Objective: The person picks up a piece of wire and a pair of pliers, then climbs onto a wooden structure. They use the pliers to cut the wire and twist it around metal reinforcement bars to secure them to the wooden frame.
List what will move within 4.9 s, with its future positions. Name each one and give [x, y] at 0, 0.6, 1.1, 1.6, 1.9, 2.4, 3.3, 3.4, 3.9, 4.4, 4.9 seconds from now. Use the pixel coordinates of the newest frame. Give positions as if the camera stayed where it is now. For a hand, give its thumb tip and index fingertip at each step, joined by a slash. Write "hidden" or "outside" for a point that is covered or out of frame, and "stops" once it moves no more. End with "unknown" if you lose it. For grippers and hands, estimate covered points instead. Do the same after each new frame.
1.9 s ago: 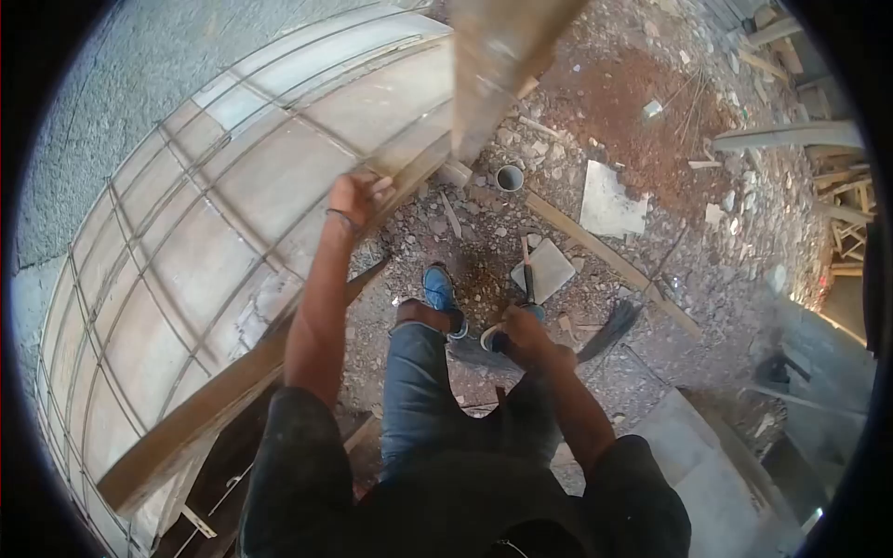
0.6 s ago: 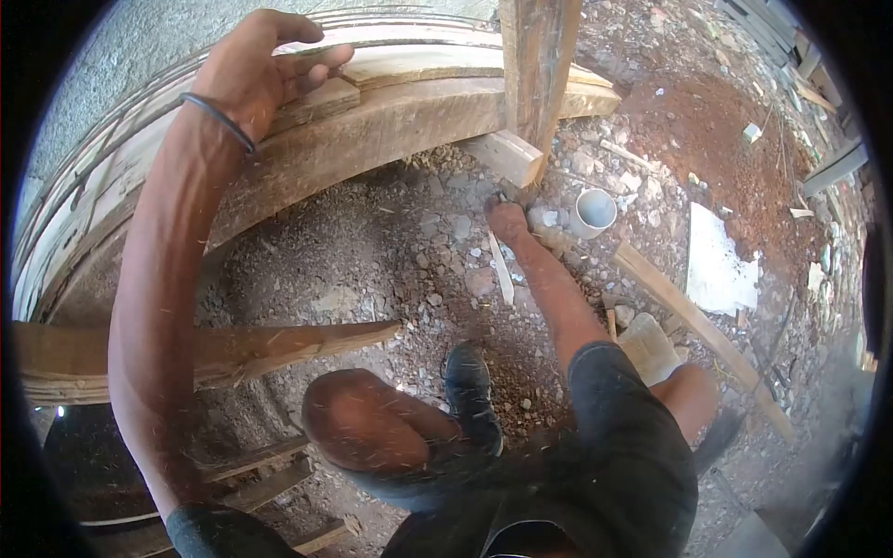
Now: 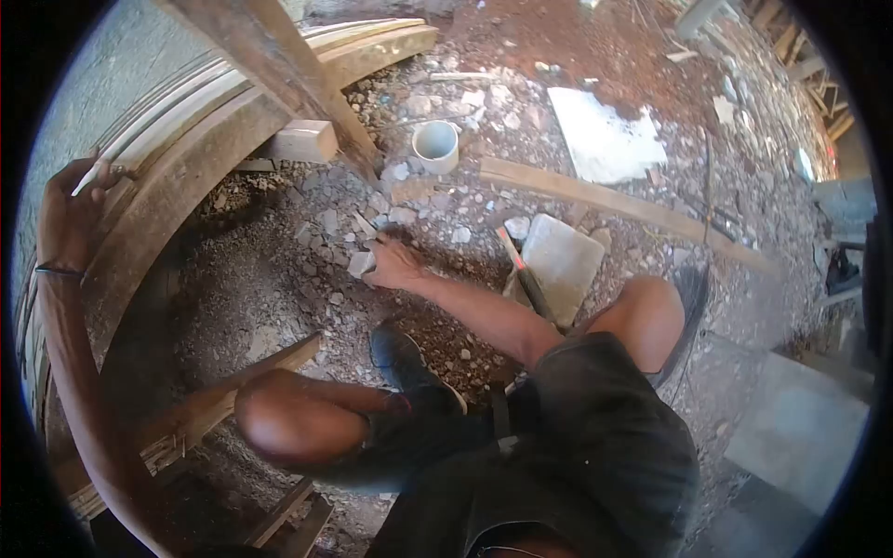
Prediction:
small whitish stone block: [361, 264] [231, 180] [112, 171] [112, 170] [104, 178] [111, 169] stops
left hand: [82, 167]/[95, 153] [75, 173]/[90, 160] [53, 177]/[72, 155] unknown
right hand: [367, 275]/[370, 241] [233, 213]/[247, 165] [93, 201]/[129, 165] [87, 202]/[127, 166] [86, 200]/[122, 163] [214, 195]/[212, 135] [509, 123]/[506, 99] [565, 166]/[560, 139] [668, 373]/[678, 361] [670, 362]/[673, 357] [660, 393]/[661, 400]

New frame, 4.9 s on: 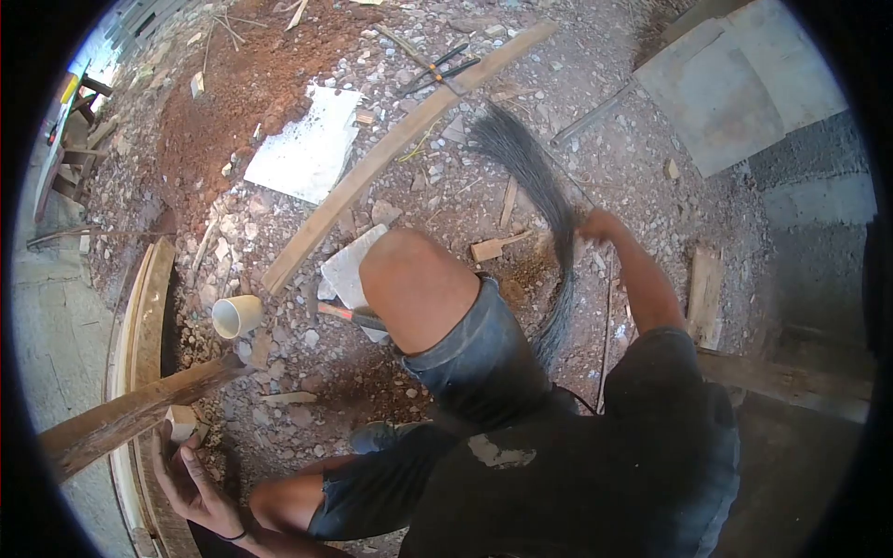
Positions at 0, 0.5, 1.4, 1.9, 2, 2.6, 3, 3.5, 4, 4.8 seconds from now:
left hand: [180, 452]/[153, 431] [178, 432]/[152, 406] [184, 411]/[159, 384] [191, 409]/[173, 385] [194, 408]/[177, 385] [201, 402]/[185, 382] [205, 408]/[189, 388] [212, 409]/[200, 389] [222, 403]/[211, 382] [234, 395]/[225, 371]
right hand: [577, 231]/[586, 232] [575, 243]/[578, 251] [566, 326]/[571, 323] [565, 339]/[575, 341] [564, 340]/[574, 342] [572, 333]/[574, 339] [581, 340]/[582, 342] [558, 377]/[557, 379] [666, 326]/[663, 333] [644, 390]/[636, 382]

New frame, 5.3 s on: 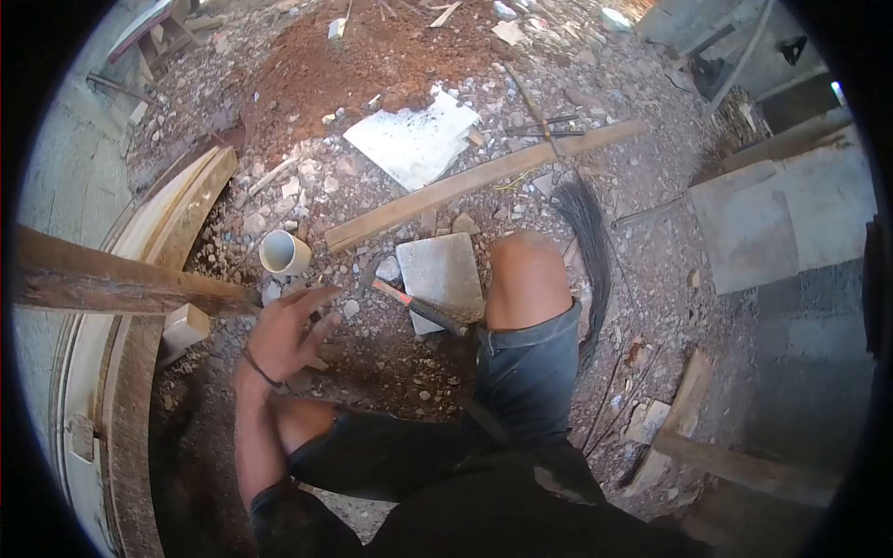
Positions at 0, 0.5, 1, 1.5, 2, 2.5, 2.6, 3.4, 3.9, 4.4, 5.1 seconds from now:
thin piece of tie wire: hidden hidden hidden [199, 15] [199, 278] [278, 209] [299, 193] outside hidden [226, 43] [260, 160]

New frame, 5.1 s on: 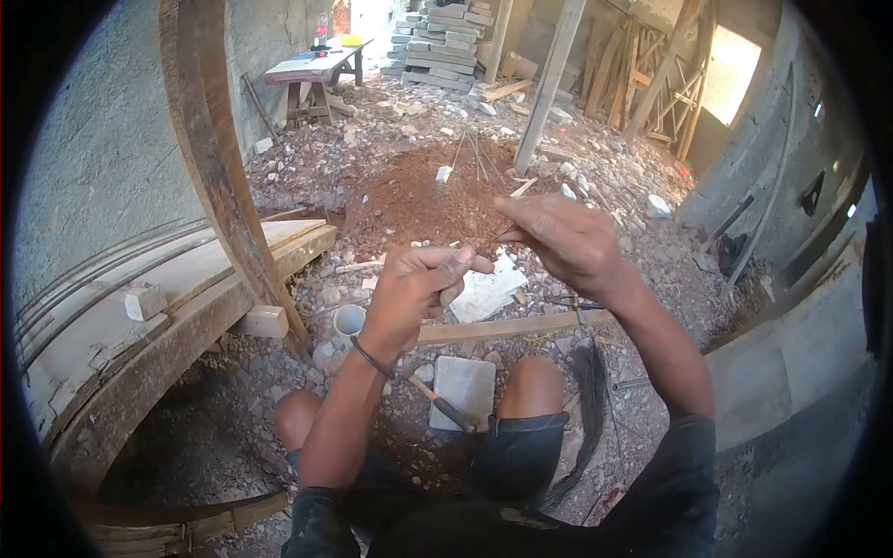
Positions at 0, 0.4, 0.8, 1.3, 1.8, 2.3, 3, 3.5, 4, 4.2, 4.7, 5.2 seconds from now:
thin piece of tie wire: [491, 241] [415, 258] [427, 181] [480, 250] [447, 267] [405, 293] [504, 273] [477, 335] [402, 449] [493, 282] [446, 329] [422, 357]
left hand: [467, 248]/[483, 260] [354, 105]/[385, 89] [299, 113]/[296, 93] [361, 166]/[381, 151] [319, 160]/[342, 144] [275, 165]/[287, 157] [434, 311]/[347, 286] [374, 277]/[397, 272] [226, 279]/[235, 294] [246, 315]/[260, 360] [229, 328]/[241, 368] [232, 304]/[225, 341]
right hand: [513, 244]/[502, 208] [435, 328]/[428, 270] [523, 240]/[510, 222] [548, 277]/[536, 271] [509, 315]/[501, 309] [498, 354]/[486, 354] [561, 273]/[563, 271] [521, 345]/[516, 332] [510, 444]/[483, 442] [496, 350]/[481, 346] [505, 330]/[492, 323] [488, 383]/[478, 378]

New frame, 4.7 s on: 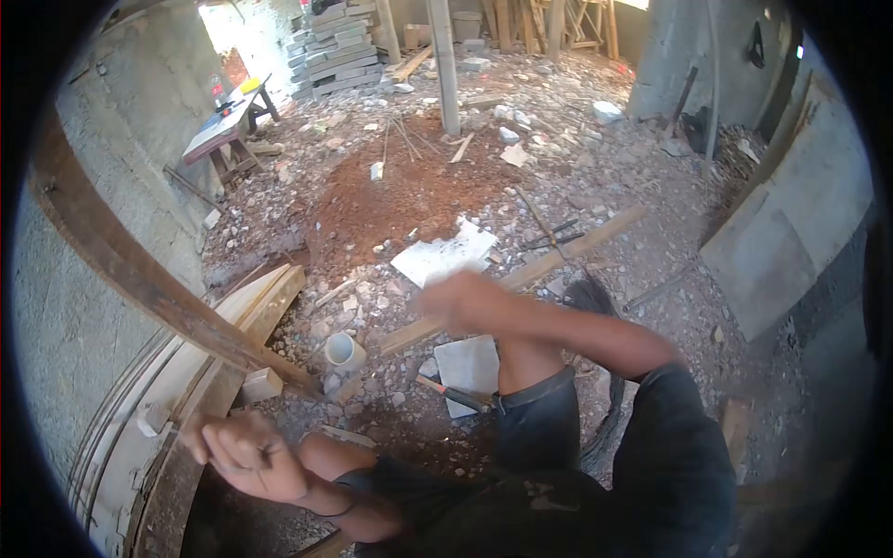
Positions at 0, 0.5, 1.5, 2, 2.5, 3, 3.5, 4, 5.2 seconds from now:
thin piece of tie wire: [356, 356] [355, 385] [338, 449] [390, 443] [390, 400] [385, 384] [398, 372] [443, 376] [415, 365]
left hand: [183, 428]/[202, 454] [184, 407]/[191, 436] [216, 467]/[209, 454] [346, 449]/[319, 418] [330, 431]/[329, 418] [298, 425]/[306, 406] [276, 384]/[275, 378] [393, 423]/[388, 391] [337, 426]/[351, 409]
right hand: [437, 323]/[421, 321] [445, 379]/[434, 377] [464, 375]/[450, 380] [452, 407]/[427, 414] [496, 345]/[485, 341] [487, 337]/[479, 335] [510, 350]/[498, 348] [518, 354]/[476, 334] [483, 328]/[485, 318]

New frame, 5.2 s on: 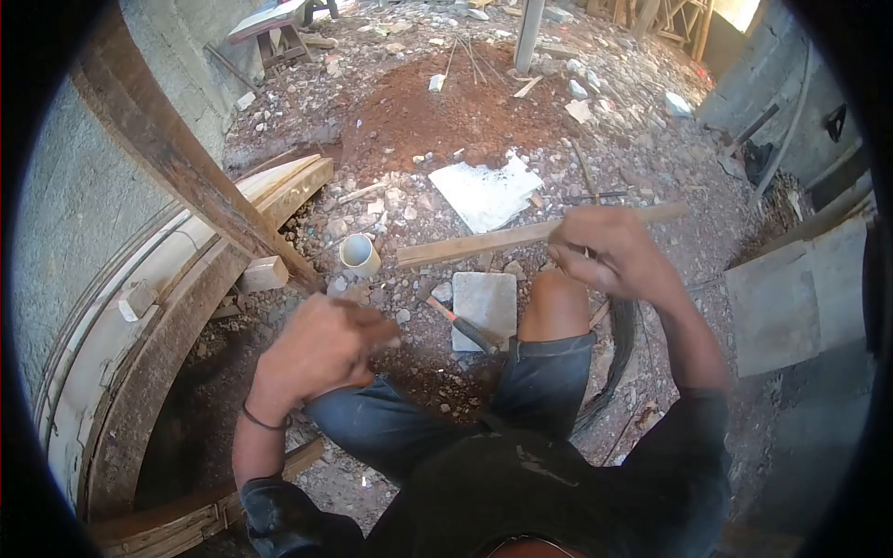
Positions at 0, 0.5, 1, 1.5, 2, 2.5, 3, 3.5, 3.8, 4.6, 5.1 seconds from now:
thin piece of tie wire: [474, 286] [455, 218] [429, 239] [418, 270] [430, 278] [433, 281] [426, 283] [436, 294] [445, 270] [450, 276] [462, 309]
left hand: [357, 338]/[379, 321] [341, 268]/[341, 266] [348, 274]/[345, 274] [349, 285]/[350, 280] [344, 296]/[349, 290] [357, 292]/[357, 291] [349, 302]/[360, 297] [345, 308]/[363, 303] [334, 330]/[358, 297] [313, 306]/[333, 278] [316, 295]/[337, 258]
right hand: [562, 265]/[566, 256] [540, 262]/[543, 241] [511, 270]/[480, 243] [492, 277]/[474, 257] [544, 301]/[514, 254] [542, 293]/[511, 286] [534, 300]/[493, 281] [541, 327]/[514, 286] [540, 230]/[516, 229] [565, 279]/[558, 254] [549, 312]/[536, 301]

